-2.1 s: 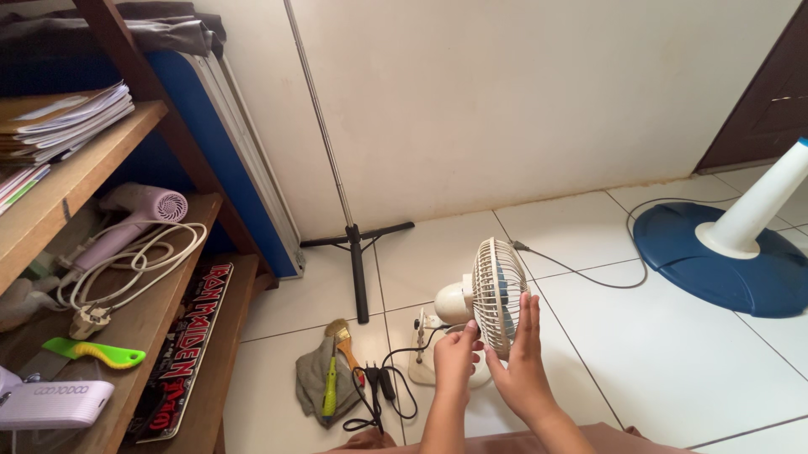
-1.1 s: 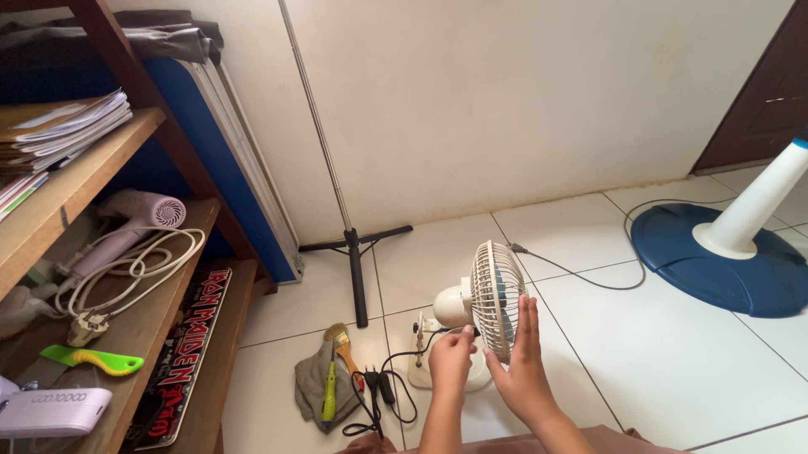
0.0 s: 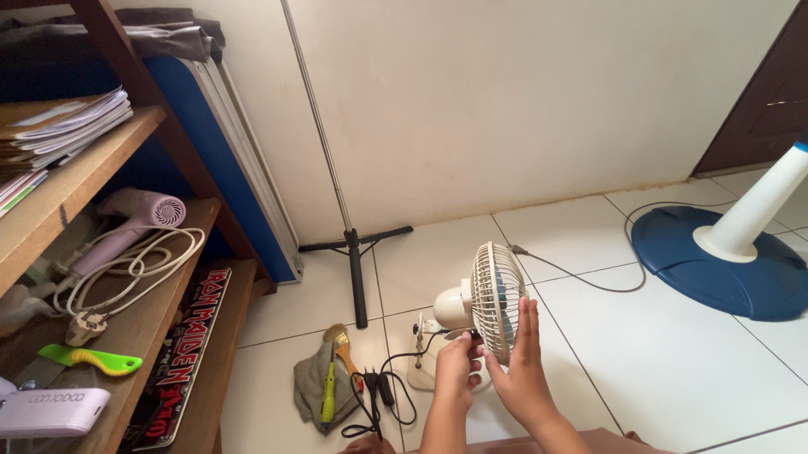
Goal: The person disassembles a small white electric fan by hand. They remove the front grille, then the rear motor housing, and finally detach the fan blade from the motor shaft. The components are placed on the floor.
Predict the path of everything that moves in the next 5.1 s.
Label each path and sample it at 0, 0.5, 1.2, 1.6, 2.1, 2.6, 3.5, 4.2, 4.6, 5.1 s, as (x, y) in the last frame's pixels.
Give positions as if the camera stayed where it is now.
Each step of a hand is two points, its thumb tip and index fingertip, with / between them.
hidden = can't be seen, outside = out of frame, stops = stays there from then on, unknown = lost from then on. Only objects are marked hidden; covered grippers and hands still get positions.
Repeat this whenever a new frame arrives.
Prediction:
left hand: (466, 334)/(481, 341) (470, 331)/(469, 346) (466, 328)/(473, 343) (465, 332)/(480, 339) (470, 328)/(475, 341) (466, 327)/(473, 340) (486, 336)/(449, 310) (501, 334)/(457, 315) (499, 337)/(443, 311) (445, 308)/(441, 310)
right hand: (488, 352)/(527, 299) (488, 352)/(527, 301) (487, 352)/(526, 299) (482, 349)/(528, 298) (488, 350)/(531, 295) (503, 341)/(538, 295) (512, 331)/(508, 334) (511, 323)/(515, 312) (513, 317)/(509, 318) (509, 317)/(507, 311)

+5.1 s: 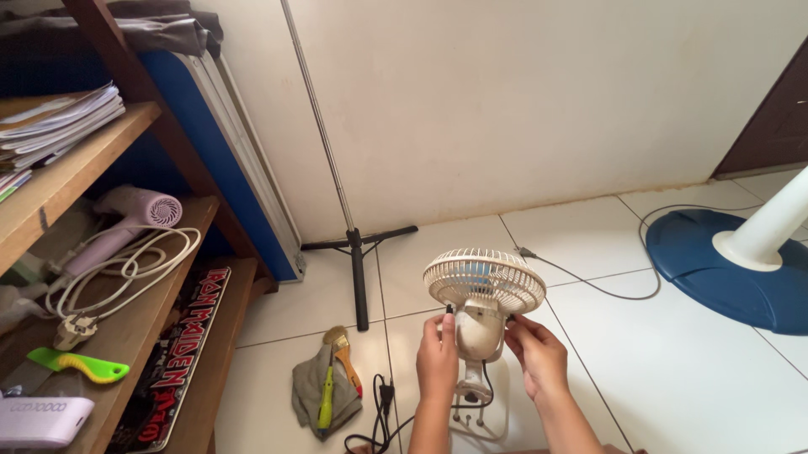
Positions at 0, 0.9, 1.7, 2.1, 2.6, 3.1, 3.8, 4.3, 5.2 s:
right hand: (517, 326)/(514, 319) (499, 328)/(515, 321) (499, 331)/(515, 322) (511, 330)/(511, 326) (512, 333)/(513, 323) (513, 331)/(517, 319) (512, 332)/(513, 324) stops

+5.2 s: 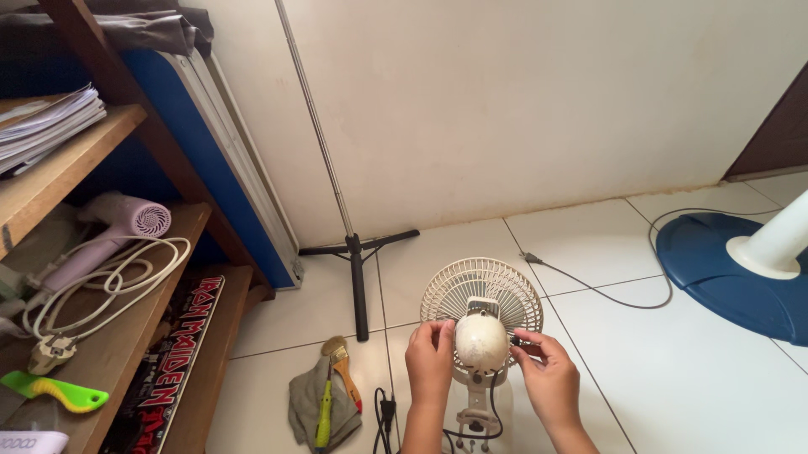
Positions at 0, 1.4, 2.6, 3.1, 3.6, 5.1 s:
left hand: (450, 322)/(446, 330) (449, 326)/(445, 337) (447, 322)/(443, 328) (447, 327)/(442, 334) (449, 331)/(446, 329) (443, 327)/(435, 347)

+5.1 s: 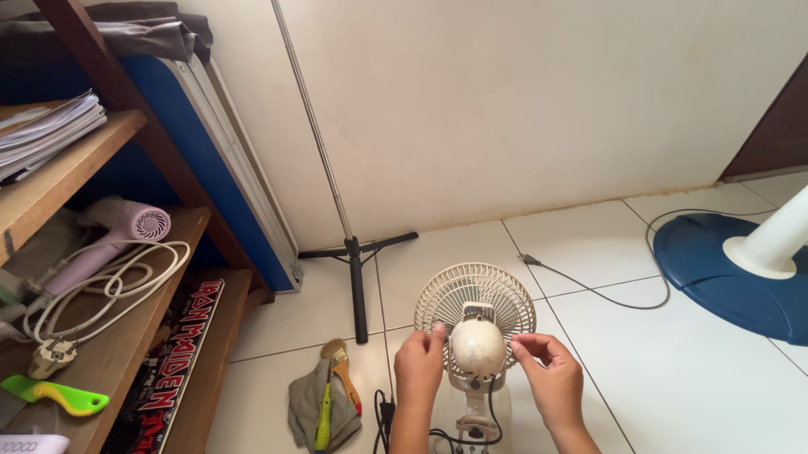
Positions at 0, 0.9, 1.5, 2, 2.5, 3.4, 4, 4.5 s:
left hand: (441, 328)/(433, 348) (439, 325)/(433, 335) (443, 332)/(438, 337) (451, 340)/(446, 332) (443, 327)/(437, 337) (444, 327)/(438, 354) (442, 335)/(435, 341) (446, 338)/(440, 330)
right hand: (515, 346)/(517, 339) (513, 351)/(511, 341) (512, 352)/(512, 342) (518, 356)/(516, 355) (513, 347)/(516, 335) (512, 350)/(512, 343) stops

